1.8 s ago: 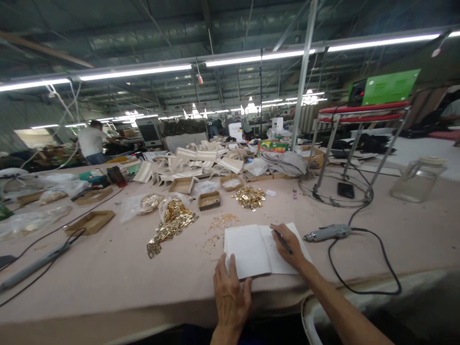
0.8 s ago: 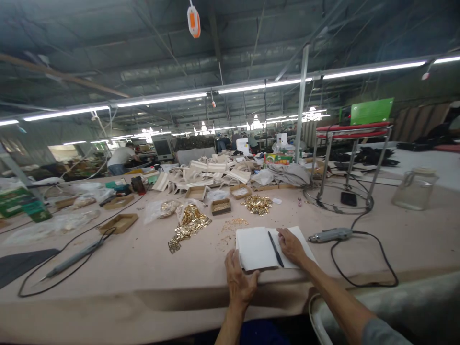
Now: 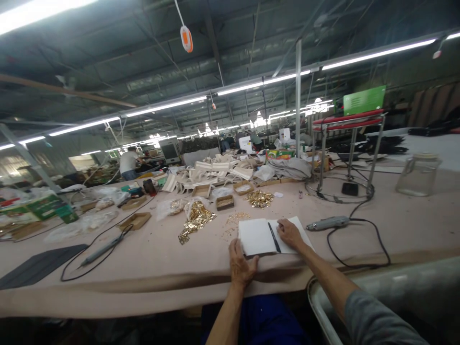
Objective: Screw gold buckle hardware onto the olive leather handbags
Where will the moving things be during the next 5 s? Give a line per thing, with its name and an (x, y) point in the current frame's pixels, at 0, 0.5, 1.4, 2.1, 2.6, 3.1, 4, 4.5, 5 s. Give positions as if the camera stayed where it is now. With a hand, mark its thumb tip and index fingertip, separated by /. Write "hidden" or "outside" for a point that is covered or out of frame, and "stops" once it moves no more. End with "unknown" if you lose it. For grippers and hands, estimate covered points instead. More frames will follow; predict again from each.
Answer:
right hand: (279, 228)/(277, 223) (278, 227)/(277, 223) (276, 227)/(276, 224) (274, 227)/(275, 225) (269, 236)/(270, 221) (272, 248)/(272, 231) (271, 248)/(271, 233) (273, 248)/(273, 232) (293, 232)/(295, 228)

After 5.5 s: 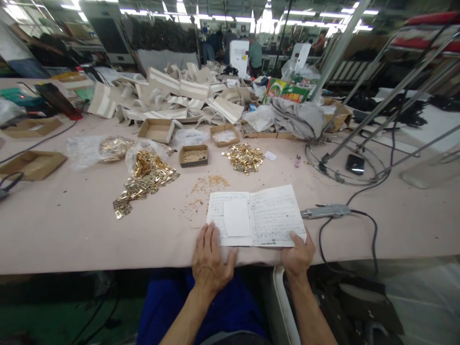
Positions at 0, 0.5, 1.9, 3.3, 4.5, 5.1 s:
left hand: (233, 248)/(219, 228) (233, 248)/(219, 229) (228, 243)/(213, 226) (222, 242)/(206, 228) stops
right hand: (294, 232)/(294, 220) (294, 232)/(294, 220) (267, 238)/(273, 220) (269, 238)/(262, 221) (281, 228)/(283, 217) (284, 228)/(282, 219)

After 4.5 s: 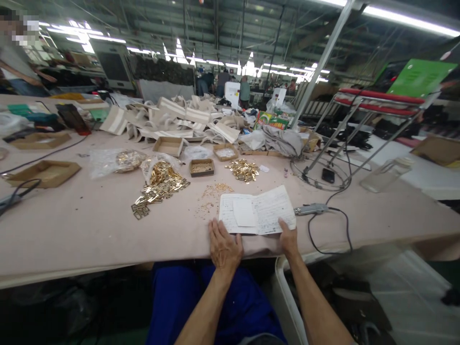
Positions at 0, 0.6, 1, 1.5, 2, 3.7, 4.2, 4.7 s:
white paper notebook with picture cover: (257, 213) (257, 213) (257, 211) (260, 211) (259, 210) (273, 214) stops
left hand: (236, 233)/(221, 219) (234, 233)/(220, 221) (234, 230)/(219, 219) (236, 227)/(223, 213) (235, 227)/(223, 213) (267, 220)/(264, 215) (267, 220)/(265, 216) (265, 233)/(255, 206)
right hand: (280, 218)/(280, 212) (282, 217)/(280, 214) (283, 218)/(279, 216) (284, 219)/(279, 217) (285, 220)/(282, 216) (284, 228)/(290, 221) (285, 225)/(292, 221) (288, 225)/(288, 224)

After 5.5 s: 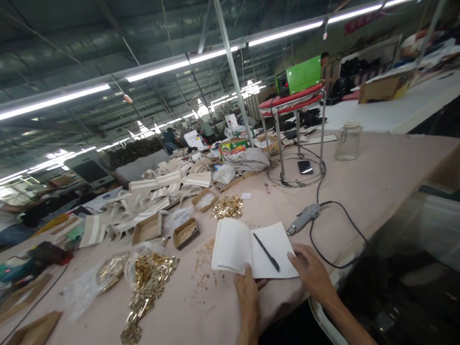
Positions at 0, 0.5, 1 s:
white paper notebook with picture cover: (254, 250) (257, 253) (270, 248)
left hand: (249, 264)/(252, 266) (248, 265)/(248, 263) (269, 274)/(261, 259)

